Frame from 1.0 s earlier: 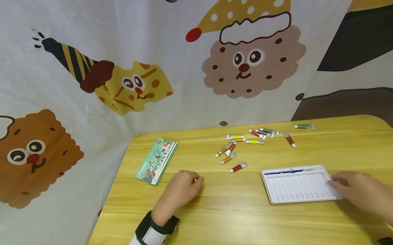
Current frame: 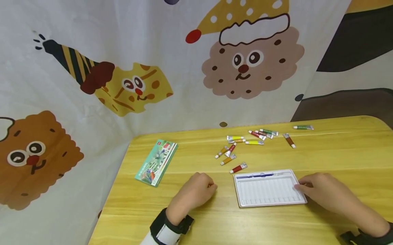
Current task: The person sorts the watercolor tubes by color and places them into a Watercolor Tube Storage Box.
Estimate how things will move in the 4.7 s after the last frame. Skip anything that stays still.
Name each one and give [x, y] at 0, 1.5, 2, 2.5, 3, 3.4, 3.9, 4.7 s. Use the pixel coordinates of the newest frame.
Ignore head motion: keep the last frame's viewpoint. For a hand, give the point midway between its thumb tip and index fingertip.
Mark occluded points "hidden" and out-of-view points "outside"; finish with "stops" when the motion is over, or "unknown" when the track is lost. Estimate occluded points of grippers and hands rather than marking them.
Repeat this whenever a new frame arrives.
white plastic paint tray: [270, 189] [244, 191] stops
left hand: [216, 192] [215, 192] [214, 193] [214, 193] [213, 187] [220, 151] [223, 155] [219, 159]
right hand: [300, 187] [274, 193] stops

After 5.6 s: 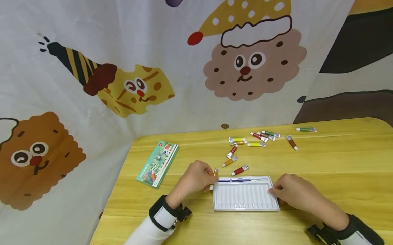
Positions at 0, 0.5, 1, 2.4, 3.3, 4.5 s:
ochre paint tube: [214, 178] [216, 190] [219, 191] [219, 194] stops
left hand: [217, 183] [217, 195] [218, 199] [220, 201] [220, 186] [232, 166]

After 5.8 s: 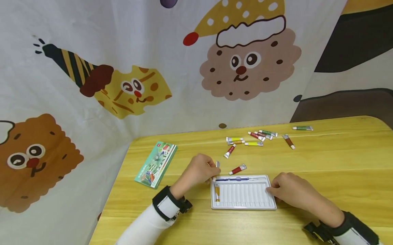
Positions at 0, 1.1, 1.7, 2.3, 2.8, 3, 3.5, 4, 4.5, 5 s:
ochre paint tube: [216, 171] [221, 192] stops
left hand: [219, 174] [219, 198] [222, 199] [222, 201] [222, 198] [222, 198] [222, 198] [222, 198] [231, 168] [238, 137]

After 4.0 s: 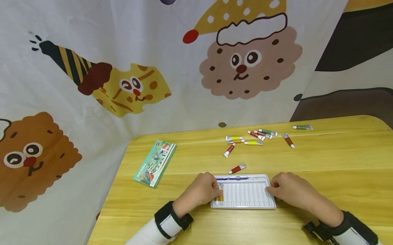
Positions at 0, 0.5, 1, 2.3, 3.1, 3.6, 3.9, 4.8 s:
ochre paint tube: [235, 142] [235, 142] [235, 142] [237, 139] [221, 144] [220, 168] [222, 183] hidden
left hand: [221, 197] [230, 168] [237, 137] [237, 143] [225, 149] [226, 171] [227, 184] [225, 198]

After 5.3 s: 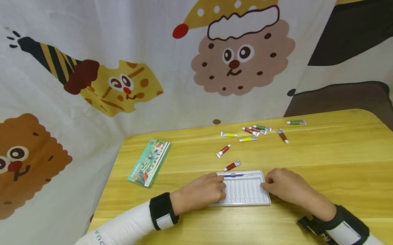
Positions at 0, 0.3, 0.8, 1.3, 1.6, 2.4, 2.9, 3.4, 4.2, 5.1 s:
left hand: [222, 199] [219, 185] [220, 196] [222, 199] [222, 199] [222, 198] [225, 170] [224, 147] [220, 151] [225, 153]

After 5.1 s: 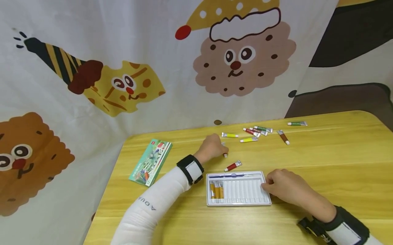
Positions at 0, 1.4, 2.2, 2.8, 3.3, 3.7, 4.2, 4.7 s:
red paint tube: [225, 153] [218, 154] [222, 187] [223, 193] stops
left hand: [226, 153] [222, 156] [223, 189] [225, 195] [228, 196] [225, 196] [226, 195] [225, 192]

